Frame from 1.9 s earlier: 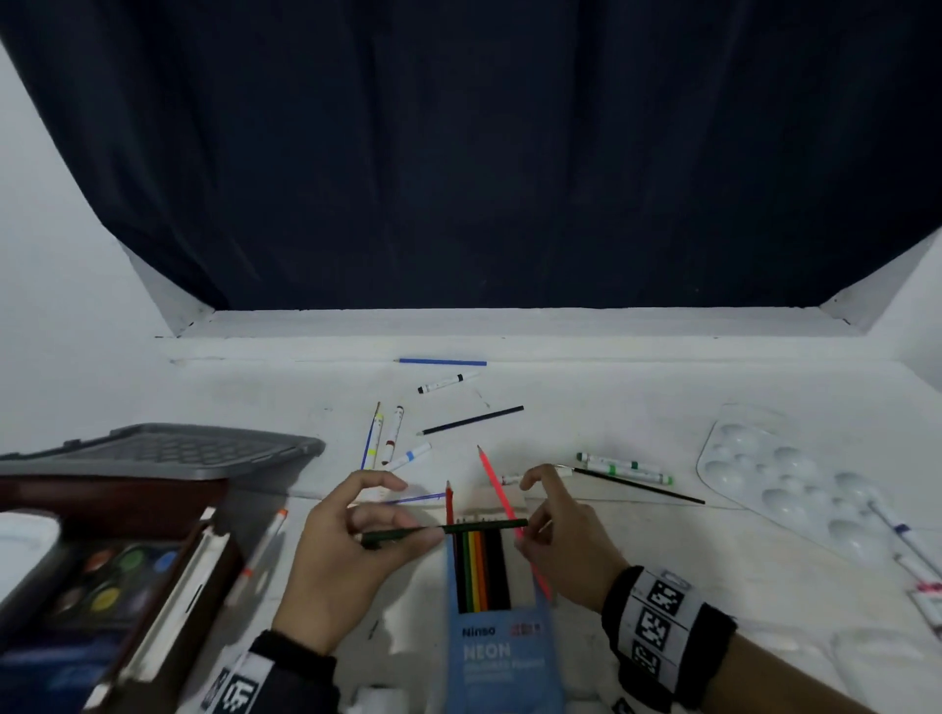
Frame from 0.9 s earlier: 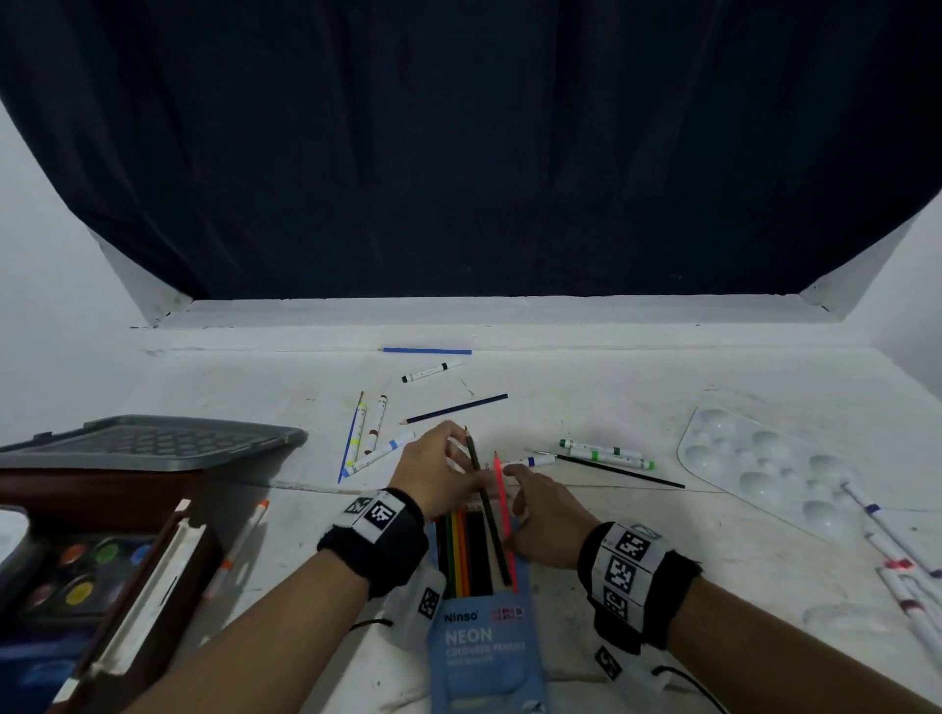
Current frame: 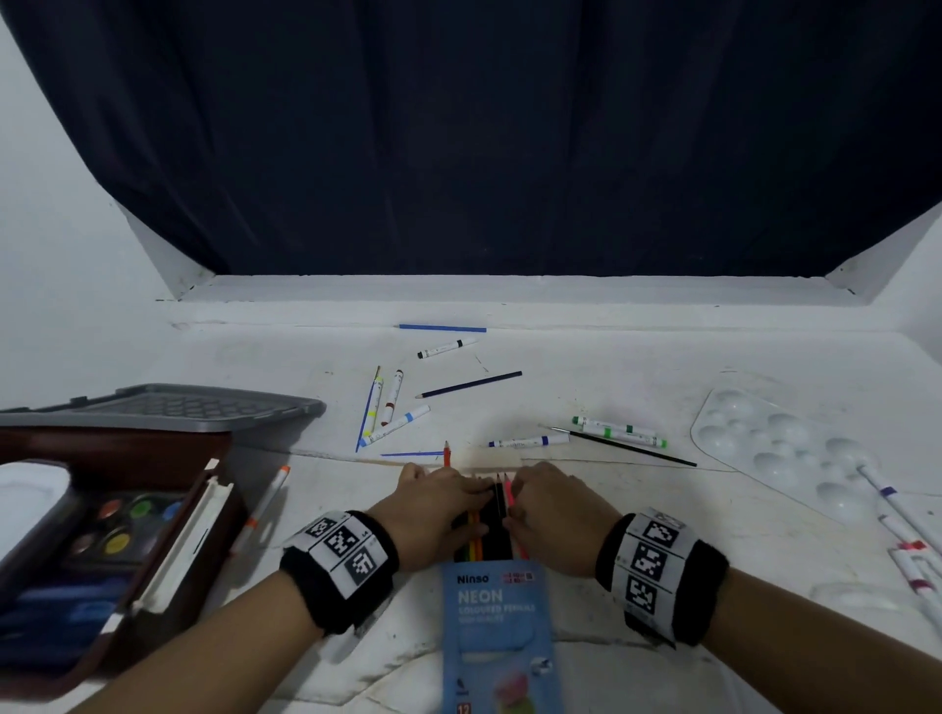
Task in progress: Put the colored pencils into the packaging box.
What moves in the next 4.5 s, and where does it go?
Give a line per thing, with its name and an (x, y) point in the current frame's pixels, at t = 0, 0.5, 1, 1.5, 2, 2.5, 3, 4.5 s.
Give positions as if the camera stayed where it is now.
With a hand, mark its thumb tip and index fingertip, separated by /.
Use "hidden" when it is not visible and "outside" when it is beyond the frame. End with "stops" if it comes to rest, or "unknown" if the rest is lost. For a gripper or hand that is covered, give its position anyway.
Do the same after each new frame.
dark navy pencil: (469, 384) (469, 384) (475, 385) (420, 331) (446, 396) (477, 445) hidden hidden
blue pencil: (442, 327) (442, 327) (437, 318) (443, 327) (506, 360) (537, 454) (517, 474) hidden
blue colored pencil box: (497, 611) (497, 611) (497, 611) (497, 611) (497, 611) (497, 611) (497, 611) (486, 571)
left hand: (489, 522)/(503, 496) (445, 395)/(446, 384) (423, 381)/(441, 381) (406, 326)/(410, 318) (414, 350)/(416, 335) (466, 405)/(474, 398) (512, 475)/(502, 451) (458, 442)/(461, 472)
right hand: (505, 511)/(524, 521) (500, 406)/(504, 423) (477, 323)/(466, 327) (481, 330)/(477, 333) (523, 389)/(525, 390) (530, 499)/(540, 479) (513, 521)/(525, 490) (517, 454)/(518, 473)

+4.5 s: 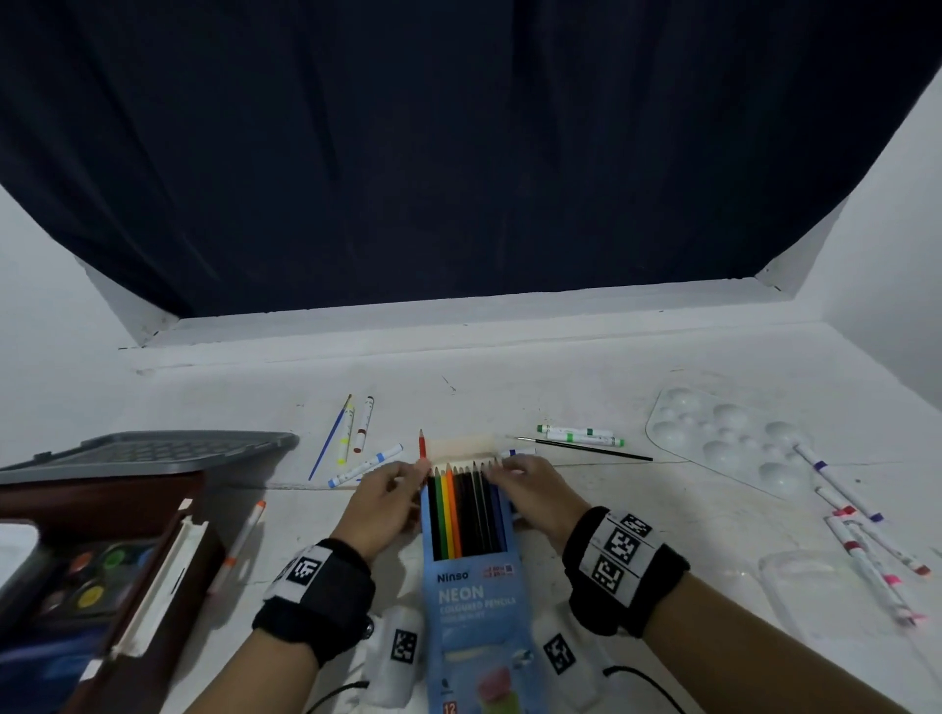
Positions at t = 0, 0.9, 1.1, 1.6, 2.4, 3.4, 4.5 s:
blue colored pencil box: (474, 589) (487, 502) (488, 506) (485, 555) (474, 515) (448, 506) (297, 473)
left hand: (427, 459)/(433, 488) (438, 373)/(445, 361) (446, 400)/(454, 391) (455, 482)/(448, 456) (450, 510)/(443, 473) (420, 482)/(420, 470) outside
right hand: (482, 464)/(486, 483) (520, 364)/(522, 349) (517, 402)/(536, 340) (510, 446)/(499, 427) (523, 473)/(495, 484) (509, 505)/(505, 467) (246, 496)/(209, 471)

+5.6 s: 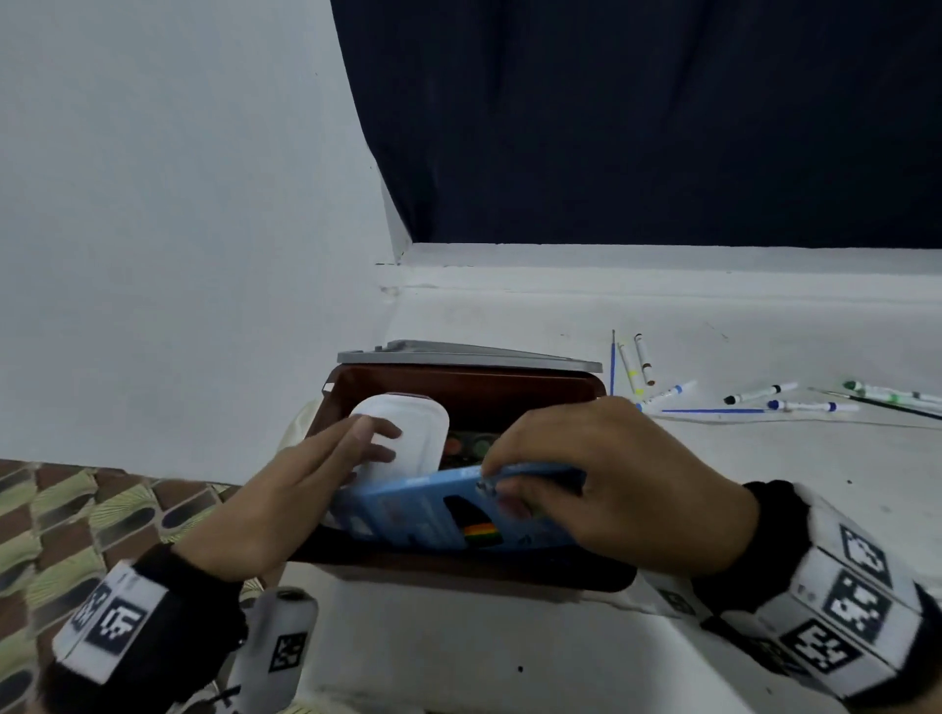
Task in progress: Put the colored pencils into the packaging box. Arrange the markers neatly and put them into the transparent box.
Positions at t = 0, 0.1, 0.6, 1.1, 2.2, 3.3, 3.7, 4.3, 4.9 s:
blue colored pencil box: (449, 511) (436, 522) (452, 546) (484, 549) hidden hidden hidden hidden hidden
left hand: (367, 415)/(401, 432) (394, 454)/(418, 468) (440, 528)/(422, 501) (483, 515)/(468, 477) outside outside/(896, 477) outside outside outside
right hand: (502, 482)/(489, 476) (473, 509)/(455, 504) (494, 545)/(468, 536) (526, 543)/(508, 524) outside outside outside outside outside

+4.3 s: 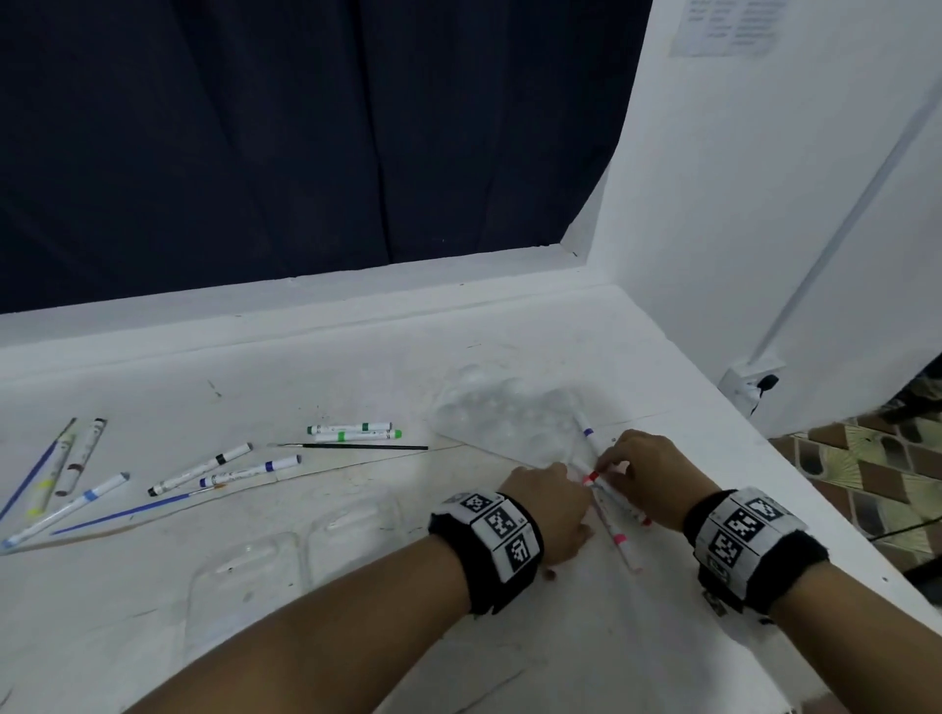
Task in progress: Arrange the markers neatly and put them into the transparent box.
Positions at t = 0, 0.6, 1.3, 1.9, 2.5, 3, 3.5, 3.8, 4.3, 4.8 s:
magenta marker: (472, 521) (334, 506) (178, 671) (170, 679) (189, 673) (181, 671) stops
purple marker: (593, 442) (514, 443) (239, 613) (189, 672) (206, 668) stops
pink marker: (615, 533) (615, 533) (615, 533) (615, 533) (615, 533) (534, 580) (454, 627) (468, 633) (339, 544) (228, 647)
red marker: (618, 496) (618, 496) (618, 496) (618, 496) (618, 496) (552, 538) (487, 579) (506, 548) (452, 528) (260, 618)
left hand: (589, 526)/(573, 508) (350, 483)/(347, 436) (206, 644)/(196, 592) outside/(192, 614) (183, 704)/(189, 613) (185, 699)/(206, 582) (425, 652)/(447, 606) (441, 626)/(461, 622) (329, 534)/(326, 499) (222, 617)/(213, 587)
right hand: (607, 471)/(596, 475) (518, 484)/(509, 480) (229, 664)/(213, 555) (142, 710)/(153, 614) outside/(194, 604) (305, 573)/(311, 546) (465, 613)/(457, 554) (489, 582)/(471, 499) (434, 565)/(415, 478) (224, 649)/(226, 565)

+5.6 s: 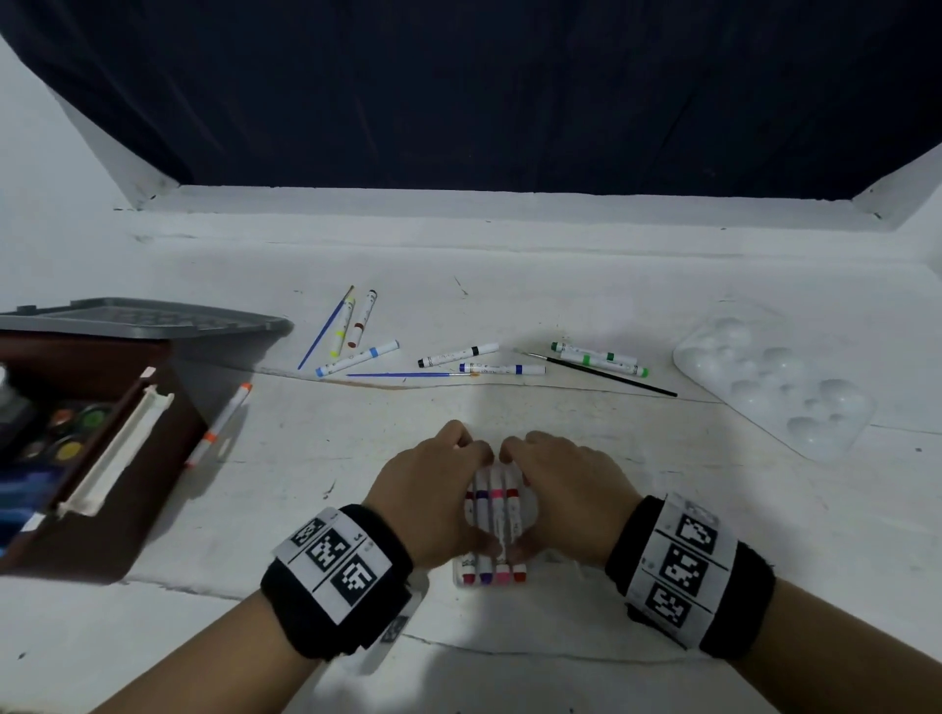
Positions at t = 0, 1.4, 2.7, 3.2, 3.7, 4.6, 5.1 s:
orange marker: (219, 424) hidden (518, 515) (530, 516) stops
black marker: (459, 355) (445, 358) (551, 508) (544, 515) stops
left hand: (508, 538)/(493, 473) (277, 452)/(275, 449) (537, 514)/(483, 546) (544, 515)/(524, 451) (544, 539)/(534, 457) (525, 428)/(520, 405) (507, 369)/(503, 370)
right hand: (495, 522)/(503, 469) (464, 346)/(463, 354) (529, 500)/(530, 448) (539, 533)/(528, 453) (539, 542)/(531, 470) (597, 395)/(594, 390) (621, 358)/(612, 356)

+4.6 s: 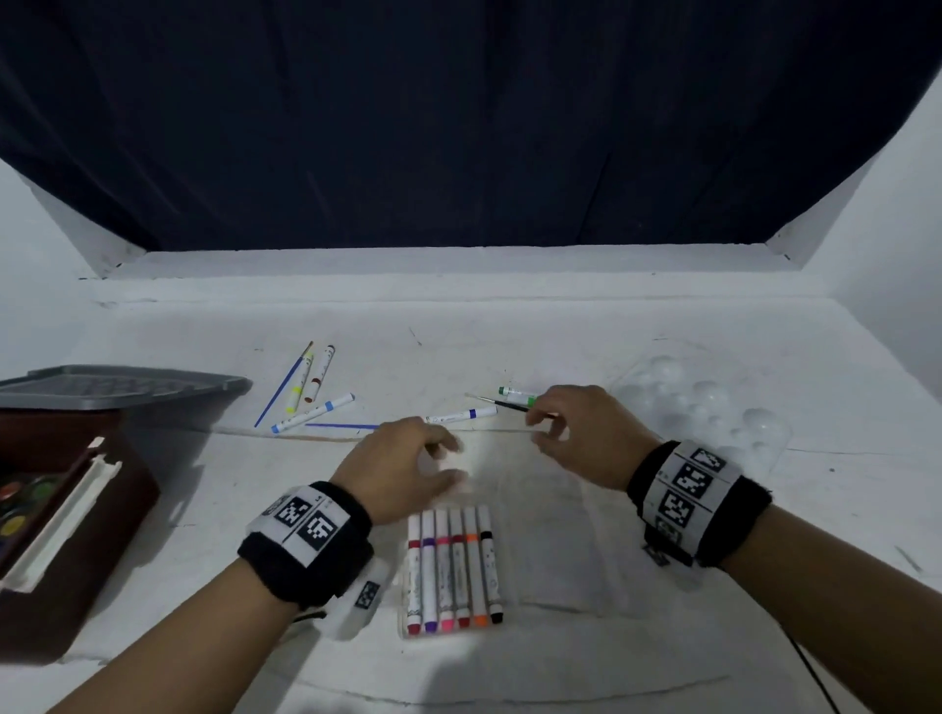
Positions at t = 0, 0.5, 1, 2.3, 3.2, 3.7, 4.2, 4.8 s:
dark blue marker: (459, 415) (469, 417) (483, 414) (524, 558) stops
dark green marker: (518, 393) (533, 386) (557, 398) (540, 554) stops
light green marker: (548, 412) (548, 412) (548, 412) (548, 412) (535, 417) (529, 420) (535, 397) (570, 541)
light blue marker: (313, 412) (313, 412) (313, 412) (313, 412) (313, 412) (322, 407) (346, 403) (518, 523)
left hand: (466, 473)/(463, 450) (455, 415)/(452, 416) (493, 422)/(501, 360) (536, 582)/(515, 490) (412, 515)/(413, 489) (323, 426)/(323, 405) (335, 397)/(342, 395) (526, 502)/(526, 461)
right hand: (532, 437)/(530, 432) (561, 399)/(554, 397) (565, 411)/(568, 402) (536, 569)/(524, 495) (534, 447)/(525, 439) (546, 418)/(537, 410) (537, 405)/(520, 373) (560, 526)/(551, 488)

